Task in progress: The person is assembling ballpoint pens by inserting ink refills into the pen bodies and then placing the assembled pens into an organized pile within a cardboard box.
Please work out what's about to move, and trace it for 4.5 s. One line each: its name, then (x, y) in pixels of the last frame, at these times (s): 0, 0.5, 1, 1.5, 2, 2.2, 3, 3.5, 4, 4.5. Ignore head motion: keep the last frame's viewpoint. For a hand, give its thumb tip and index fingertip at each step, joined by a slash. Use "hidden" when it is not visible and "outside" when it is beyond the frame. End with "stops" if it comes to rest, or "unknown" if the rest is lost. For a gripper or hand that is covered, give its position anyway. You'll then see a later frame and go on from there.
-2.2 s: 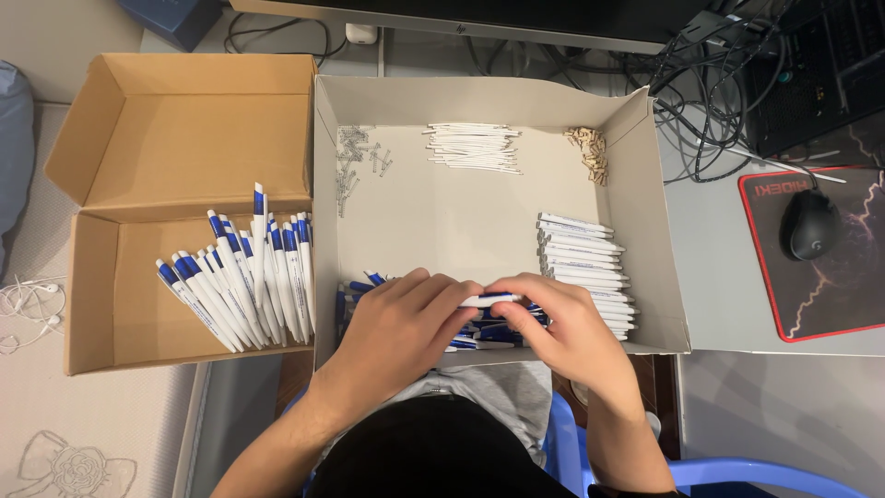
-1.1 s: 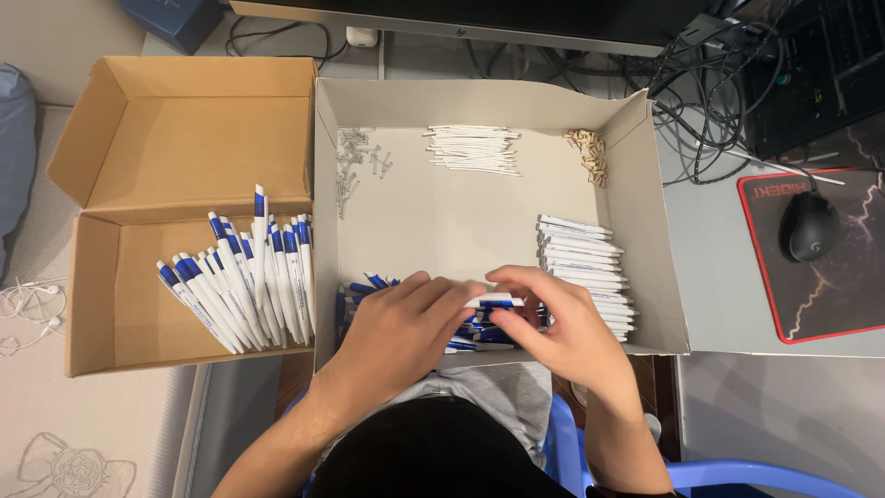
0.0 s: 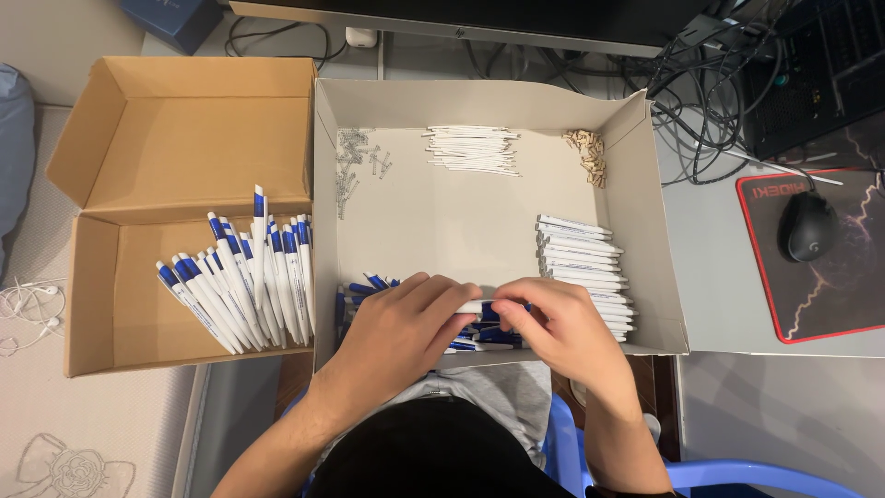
white and blue assembled pen: (466, 306) (466, 306) (466, 306) (466, 305) (466, 306) (468, 308) (467, 306) (480, 302) (336, 263) (278, 267)
left hand: (469, 314)/(479, 295) (467, 315)/(479, 292) (468, 315)/(475, 301) (468, 315)/(476, 300) (466, 311)/(475, 297) (471, 323)/(480, 297) (466, 315)/(474, 297) (450, 309)/(458, 303) (337, 291)/(339, 246) (289, 283)/(275, 258)
right hand: (499, 302)/(488, 307) (497, 304)/(486, 304) (494, 310)/(484, 305) (496, 309)/(487, 303) (493, 312)/(484, 300) (495, 303)/(493, 319) (493, 313)/(487, 296) (508, 311)/(510, 296) (572, 292)/(557, 278) (575, 284)/(567, 286)

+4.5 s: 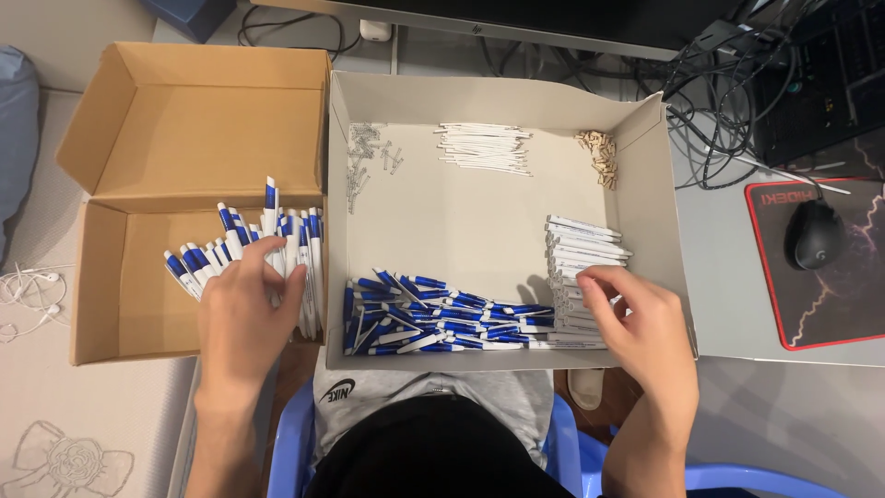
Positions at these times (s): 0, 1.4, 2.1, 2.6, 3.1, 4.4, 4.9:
thin white ink refill: hidden (493, 163) (502, 182) (570, 264) (551, 256) (602, 275) (553, 314)
small metal spring: hidden hidden hidden hidden hidden (447, 151) (478, 304)
left hand: (298, 272)/(284, 247) (368, 273)/(369, 260) (376, 210)/(368, 205) (366, 136)/(377, 141) (368, 139)/(381, 143) (443, 156)/(437, 153) (461, 305)/(473, 296)
right hand: (586, 280)/(578, 283) (525, 184)/(540, 187) (536, 199)/(528, 191) (579, 283)/(574, 281) (565, 268)/(564, 275) (579, 279)/(580, 281) (519, 318)/(509, 312)

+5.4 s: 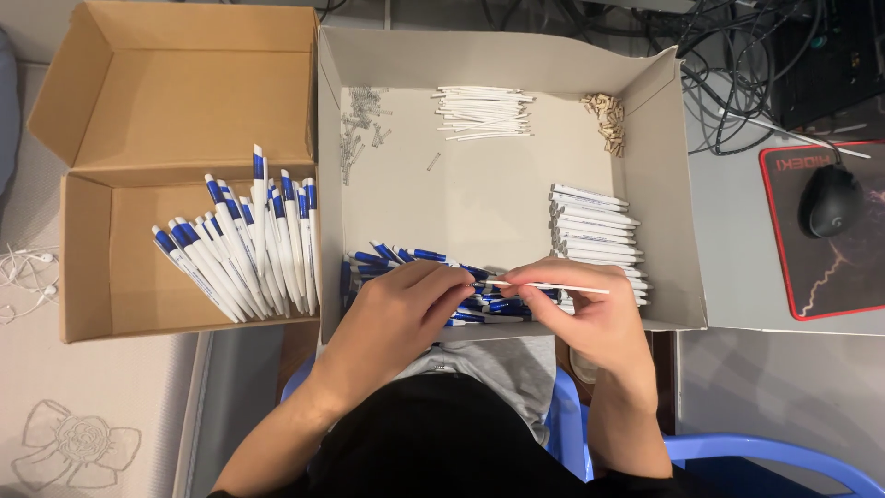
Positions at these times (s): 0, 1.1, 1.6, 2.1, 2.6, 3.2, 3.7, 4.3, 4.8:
thin white ink refill: (548, 286) (528, 302) (521, 295) (515, 290) (493, 291) (467, 285) (433, 266) (450, 270) (466, 267)
small metal spring: (478, 282) (480, 298) (477, 293) (477, 287) hidden hidden hidden (474, 258) (484, 264)
white pen barrel: hidden hidden hidden hidden hidden hidden (588, 193) (589, 244) (544, 264)
left hand: (463, 291)/(476, 279) (473, 299)/(479, 301) (468, 291)/(472, 301) (464, 287)/(472, 289) (466, 286)/(475, 295) (471, 288)/(481, 283) (456, 270)/(461, 267) (460, 273)/(470, 264) (465, 273)/(472, 264)
right hand: (517, 290)/(507, 284) (499, 304)/(486, 300) (508, 300)/(504, 300) (506, 287)/(495, 297) (504, 286)/(496, 300) (500, 283)/(483, 290) (594, 204)/(591, 209) (580, 245)/(563, 233) (532, 268)/(521, 257)

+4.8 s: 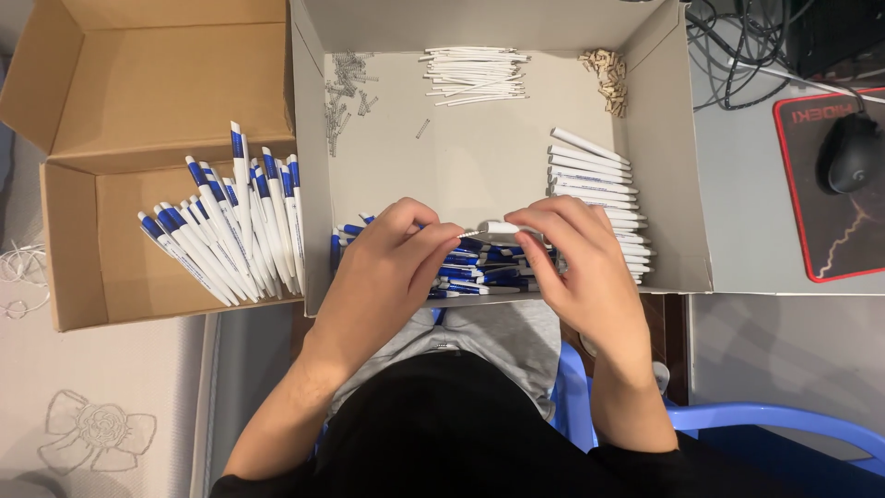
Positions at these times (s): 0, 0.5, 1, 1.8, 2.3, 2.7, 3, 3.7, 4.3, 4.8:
thin white ink refill: (449, 237) (470, 244) hidden hidden hidden hidden hidden hidden hidden hidden
white pen barrel: (532, 230) (522, 244) (516, 243) (526, 233) (527, 229) (527, 237) (526, 233) (526, 224) (477, 260) (465, 243)
blue pen top with white clip: hidden hidden hidden hidden hidden hidden hidden (446, 241) (474, 292) (464, 274)
left hand: (449, 243)/(456, 233) (443, 253)/(472, 232) (435, 262)/(488, 228) (441, 237)/(452, 223) (383, 214)/(388, 198) (362, 200)/(382, 212) (376, 225)/(392, 239) (441, 254)/(453, 232) (471, 294)/(485, 279) (460, 279)/(469, 262)
right hand: (520, 234)/(509, 224) (509, 249)/(495, 232) (508, 249)/(490, 229) (510, 238)/(498, 220) (512, 235)/(510, 223) (513, 238)/(514, 233) (514, 238)/(515, 230) (527, 226)/(509, 212) (487, 265)/(486, 254) (598, 92)/(598, 91)

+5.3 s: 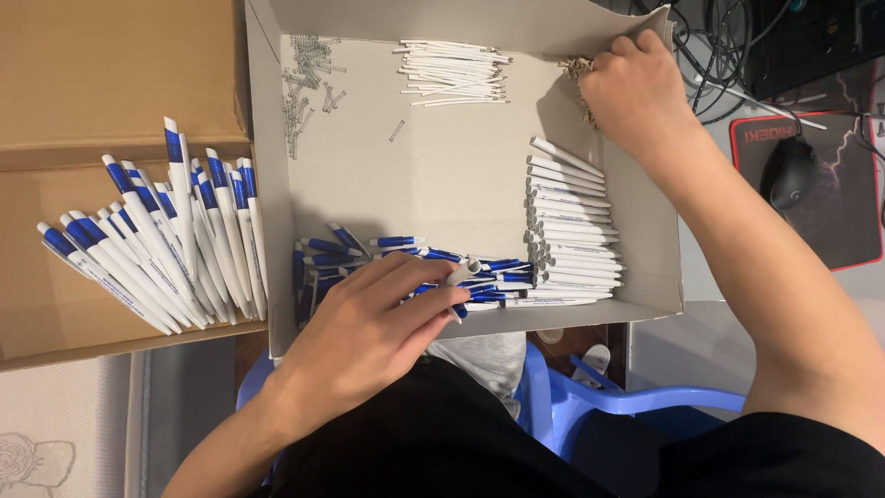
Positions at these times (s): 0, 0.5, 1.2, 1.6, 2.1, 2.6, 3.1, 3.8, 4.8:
white pen barrel: (455, 275) (455, 271) (455, 260) (453, 263) (455, 259) (456, 258) (454, 257) (442, 260) (452, 271)
blue pen top with white clip: (455, 308) (450, 305) (449, 301) (452, 301) (451, 299) (449, 294) (451, 296) (543, 256) (525, 272)
small beige click piece: hidden (582, 79) (489, 300) (468, 302) (460, 302) (455, 295) hidden hidden hidden
left hand: (447, 312)/(458, 299) (449, 309)/(458, 294) (447, 305)/(462, 285) (447, 307)/(449, 303) (442, 305)/(443, 298) (442, 304)/(444, 291) (442, 308)/(451, 282) (420, 274)/(443, 248) (426, 279)/(459, 258)
right hand: (626, 92)/(612, 98) (606, 82)/(607, 79) (498, 317)/(490, 301) (475, 315)/(469, 300) (468, 317)/(466, 300) (476, 300)/(466, 294) (460, 307)/(456, 283) (529, 259)/(533, 243) (509, 277)/(506, 262)

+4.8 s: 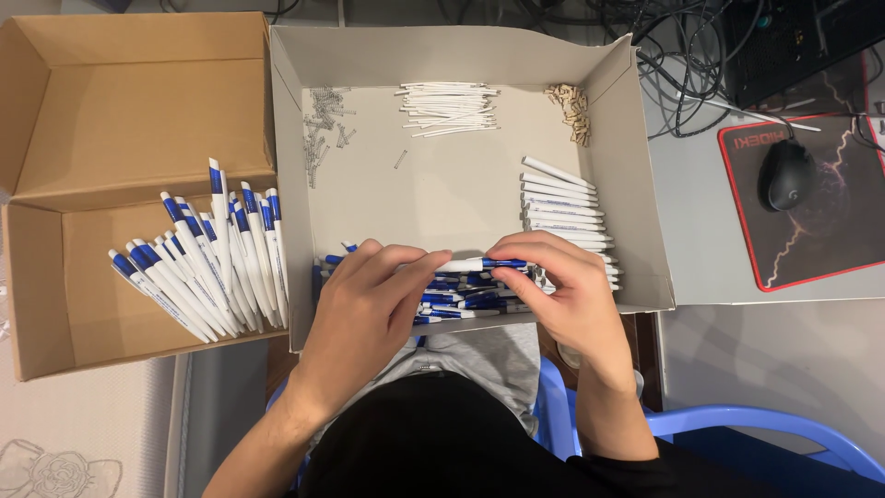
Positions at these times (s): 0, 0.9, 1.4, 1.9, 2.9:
white pen barrel: (442, 267) (441, 268) (439, 268) (435, 245) (425, 246)
blue pen top with white clip: (506, 264) (504, 266) (512, 266) (501, 245) (493, 246)
left hand: (420, 275)/(447, 254) (425, 277)/(451, 257) (431, 276)/(457, 259) (430, 253)/(444, 240) (425, 255)/(439, 237)
right hand: (494, 270)/(490, 257) (499, 276)/(492, 260) (507, 280)/(500, 243) (496, 240)/(479, 237) (489, 258)/(473, 223)

